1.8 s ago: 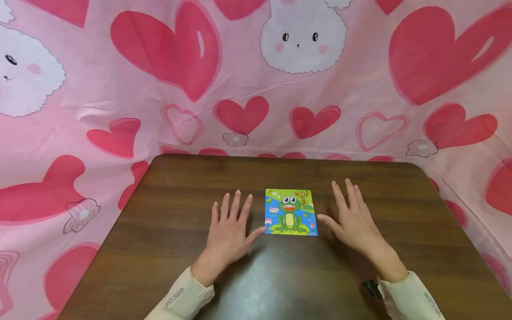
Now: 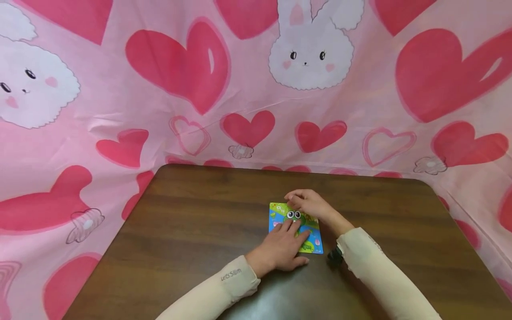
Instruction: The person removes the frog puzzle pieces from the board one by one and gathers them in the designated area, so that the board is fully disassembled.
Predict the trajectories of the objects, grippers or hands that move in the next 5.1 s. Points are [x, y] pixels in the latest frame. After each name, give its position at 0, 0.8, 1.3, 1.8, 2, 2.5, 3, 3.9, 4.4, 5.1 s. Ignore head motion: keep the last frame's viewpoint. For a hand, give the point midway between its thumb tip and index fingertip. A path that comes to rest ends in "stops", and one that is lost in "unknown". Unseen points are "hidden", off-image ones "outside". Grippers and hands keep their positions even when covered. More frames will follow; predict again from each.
green and blue corner puzzle piece: [278, 211] [278, 211] [278, 211] [278, 211] [278, 211] [277, 210] [278, 209] [277, 209] [276, 209] [310, 198]
right hand: [288, 199] [278, 199] [273, 201] [273, 201] [275, 201] [275, 202] [275, 203] [275, 202] [275, 203] [308, 187]

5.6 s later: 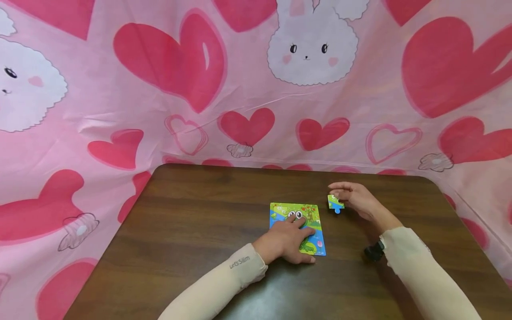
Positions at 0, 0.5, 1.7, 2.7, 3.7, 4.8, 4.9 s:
green and blue corner puzzle piece: [336, 204] [346, 211] stops
right hand: [333, 190] [344, 198] [349, 199] [345, 191] [311, 193] [295, 200] [295, 202]

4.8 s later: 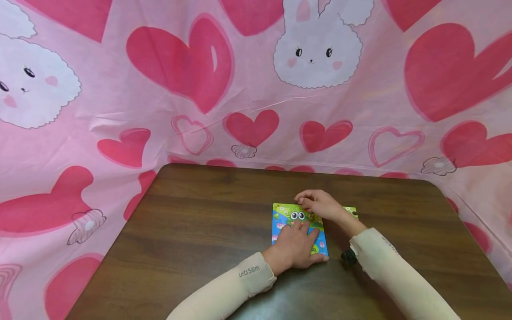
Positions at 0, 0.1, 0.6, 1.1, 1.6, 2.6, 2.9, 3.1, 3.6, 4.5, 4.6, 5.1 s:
puzzle piece with frog eyes: [298, 213] [298, 213] [298, 213] [298, 213] [298, 213] [297, 214] [297, 213] [297, 213] [298, 214] [314, 201] [318, 200] [340, 199]
right hand: [298, 201] [297, 203] [294, 204] [295, 201] [292, 202] [291, 204] [291, 205] [292, 204] [294, 209] [311, 193] [315, 191] [339, 190]

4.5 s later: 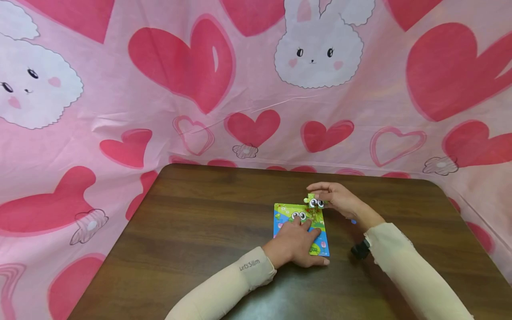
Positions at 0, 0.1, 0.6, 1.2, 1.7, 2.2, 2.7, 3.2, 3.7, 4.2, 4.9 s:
puzzle piece with frog eyes: [315, 201] [320, 200] [342, 199] [368, 206] [380, 212] stops
left hand: [327, 249] [327, 248] [326, 248] [326, 248] [326, 248] [326, 248] [326, 248] [326, 250] [323, 253] [323, 257] [326, 260]
right hand: [313, 193] [317, 191] [340, 190] [365, 197] [376, 203] [374, 204] [379, 200] [388, 201] [375, 195] [353, 191] [320, 195]

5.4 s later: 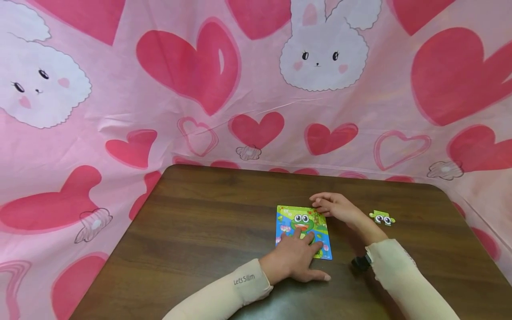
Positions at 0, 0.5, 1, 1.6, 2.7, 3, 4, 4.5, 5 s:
corner puzzle piece with tree: [316, 216] [316, 216] [316, 217] [317, 215] [328, 210] [342, 208] hidden hidden [415, 224]
right hand: [314, 201] [311, 206] [307, 207] [311, 209] [330, 198] [346, 195] unknown

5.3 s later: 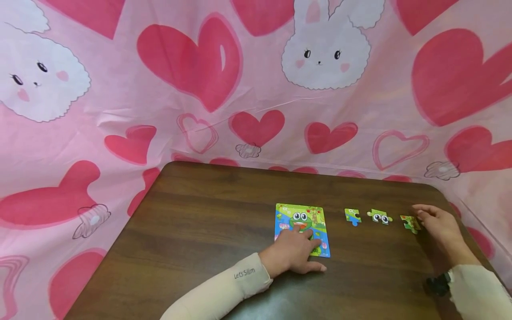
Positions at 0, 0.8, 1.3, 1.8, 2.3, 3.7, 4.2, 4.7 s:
left hand: [326, 259] [323, 266] [325, 269] stops
right hand: [422, 210] [385, 197] [343, 193] [313, 197] [295, 203] [282, 213] [284, 220] [288, 212]

